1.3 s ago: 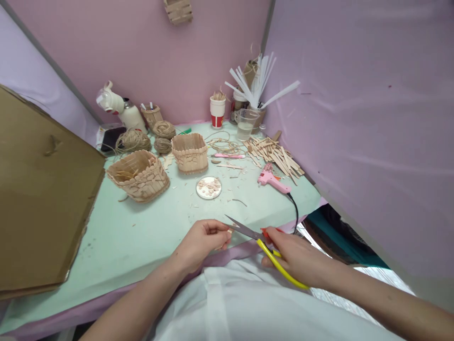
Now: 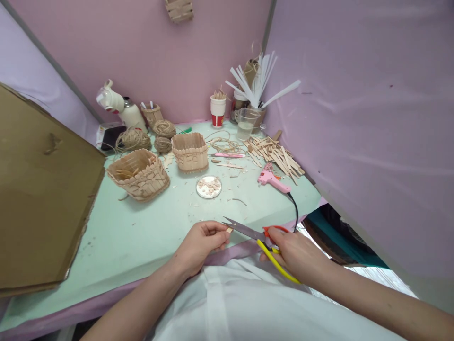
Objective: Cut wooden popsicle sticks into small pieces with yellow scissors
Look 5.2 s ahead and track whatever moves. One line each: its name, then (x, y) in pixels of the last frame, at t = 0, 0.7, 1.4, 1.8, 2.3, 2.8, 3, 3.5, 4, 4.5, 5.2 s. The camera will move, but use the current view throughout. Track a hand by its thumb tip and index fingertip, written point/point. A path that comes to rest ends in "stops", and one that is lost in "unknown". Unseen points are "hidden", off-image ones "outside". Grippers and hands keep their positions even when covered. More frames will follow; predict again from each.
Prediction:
yellow and red scissors: (262, 241) (262, 236) (266, 242) (262, 241) (264, 245) (269, 233) (267, 201) (246, 188) (248, 211) (251, 219) (253, 219)
wooden popsicle stick: (228, 232) (229, 231) (233, 232) (234, 235) (235, 237) (235, 230) (230, 229) (224, 228) (218, 221) (222, 222) (224, 223)
left hand: (232, 232)/(232, 233) (233, 230)/(234, 234) (235, 235)/(236, 236) (238, 236)/(236, 241) (239, 238)/(238, 240) (237, 232)/(240, 231) (234, 224)/(239, 222) (226, 219)/(233, 222) (221, 214)/(225, 216) (224, 219)/(226, 224) (226, 222)/(228, 223)
right hand: (261, 252)/(270, 245) (261, 247)/(269, 234) (265, 255)/(271, 254) (262, 257)/(271, 242) (264, 257)/(272, 246) (262, 241)/(273, 247) (250, 221)/(260, 220) (227, 211)/(240, 205) (249, 218)/(256, 211) (253, 226)/(260, 218) (249, 230)/(262, 221)

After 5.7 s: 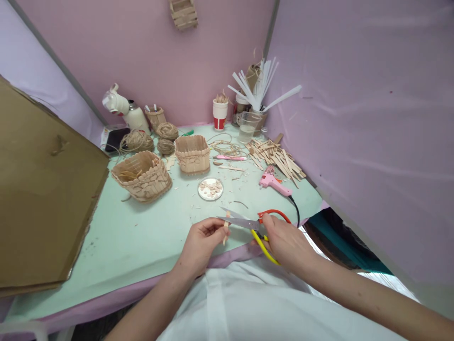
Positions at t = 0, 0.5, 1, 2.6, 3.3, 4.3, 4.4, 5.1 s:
yellow and red scissors: (256, 226) (256, 225) (256, 227) (247, 217) (269, 204) (242, 169) (242, 171) (240, 205)
wooden popsicle stick: (226, 229) (227, 232) (226, 232) hidden (225, 215) (209, 179) (208, 180) (212, 192)
left hand: (228, 228)/(230, 230) (230, 229)/(231, 229) (230, 228)/(231, 228) (241, 237)/(246, 241) (225, 216)/(230, 216) (211, 182)/(213, 183) (211, 182)/(214, 183) (215, 191)/(218, 192)
right hand: (255, 237)/(264, 229) (253, 236)/(265, 228) (251, 237)/(264, 228) (259, 225)/(255, 219) (263, 219)/(272, 218) (223, 180)/(231, 183) (221, 182)/(229, 185) (234, 213)/(244, 221)

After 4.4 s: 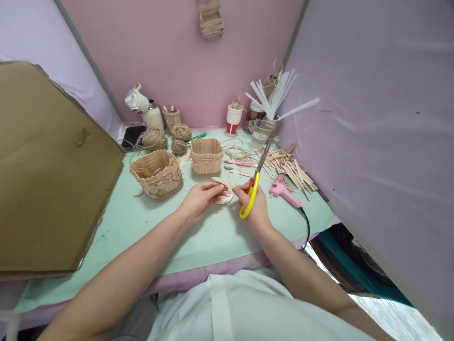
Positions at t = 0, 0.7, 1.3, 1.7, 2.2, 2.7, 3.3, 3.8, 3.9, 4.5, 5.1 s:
yellow and red scissors: (257, 177) (255, 212) (263, 226) (265, 228) (270, 233) (280, 243) (283, 253) (292, 252) (288, 247) (277, 240) (277, 241)
wooden popsicle stick: (222, 183) (227, 196) (241, 212) (243, 214) (250, 222) (254, 223) (258, 231) (258, 233) (258, 229) (252, 225) (255, 227)
left hand: (227, 185)/(228, 187) (231, 195)/(232, 196) (246, 213)/(246, 210) (248, 216)/(247, 213) (255, 222)/(256, 220) (257, 226)/(261, 228) (261, 231)/(266, 237) (262, 235)/(263, 238) (261, 231)/(261, 232) (258, 227)/(259, 223) (258, 230)/(260, 227)
right hand: (235, 186)/(242, 190) (249, 219)/(258, 228) (257, 236)/(266, 248) (258, 239)/(268, 249) (265, 242)/(274, 259) (274, 251)/(282, 266) (277, 265)/(293, 272) (286, 258)/(298, 274) (282, 253)/(291, 267) (273, 256)/(282, 248) (273, 255)/(281, 248)

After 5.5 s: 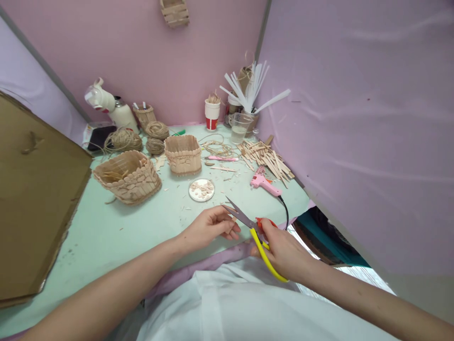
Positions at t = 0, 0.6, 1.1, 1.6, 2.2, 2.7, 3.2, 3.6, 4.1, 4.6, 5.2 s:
yellow and red scissors: (256, 231) (257, 234) (258, 233) (263, 235) stops
right hand: (252, 247)/(260, 237) (254, 248)/(262, 241) (254, 249)/(262, 239) (262, 246)/(270, 251) (264, 250)/(267, 243) (264, 246)/(273, 249) (265, 250)/(268, 243) (263, 253)/(266, 241) (263, 250)/(267, 243) (265, 253)/(268, 239) (264, 253)/(269, 244)

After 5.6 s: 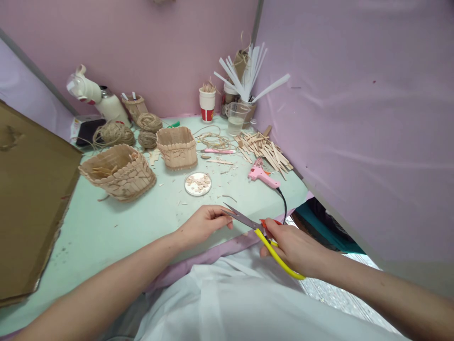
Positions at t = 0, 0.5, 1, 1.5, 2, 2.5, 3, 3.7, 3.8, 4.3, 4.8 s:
yellow and red scissors: (261, 230) (264, 222) (255, 221) (255, 222) (259, 221) (254, 220) (269, 189) (254, 183) (250, 189) (236, 207) (234, 208)
wooden popsicle stick: (231, 217) (231, 215) (226, 209) (227, 210) (229, 211) (224, 213) (226, 219) (221, 214) (220, 211) (214, 203) (216, 205)
left hand: (231, 219)/(237, 222) (233, 214)/(235, 215) (229, 208)/(231, 206) (229, 210)/(233, 208) (230, 211)/(233, 211) (229, 209)/(229, 207) (230, 214)/(234, 216) (225, 208)/(229, 213) (224, 206)/(227, 210) (217, 198)/(218, 199) (218, 200)/(218, 199)
right hand: (262, 244)/(267, 240) (262, 231)/(274, 235) (252, 235)/(260, 227) (252, 235)/(260, 227) (257, 231)/(265, 232) (251, 231)/(261, 231) (245, 211)/(257, 207) (237, 199)/(243, 200) (237, 202)/(244, 206) (231, 218)/(242, 218) (230, 221)/(239, 212)

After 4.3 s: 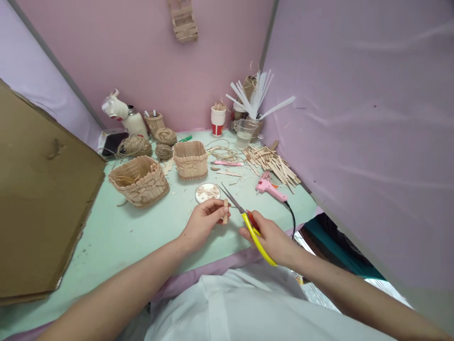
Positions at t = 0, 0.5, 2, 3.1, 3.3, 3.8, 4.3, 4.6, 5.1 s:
yellow and red scissors: (246, 218) (244, 219) (251, 214) (249, 219) (250, 218) (251, 219) (252, 219) (254, 222) (257, 218)
right hand: (241, 228)/(252, 229) (239, 232)/(248, 223) (246, 222)/(253, 231) (247, 231)/(252, 223) (247, 230)/(252, 222) (249, 232)/(256, 225) (252, 232)/(258, 224) (251, 235)/(260, 225) (257, 231)/(266, 234)

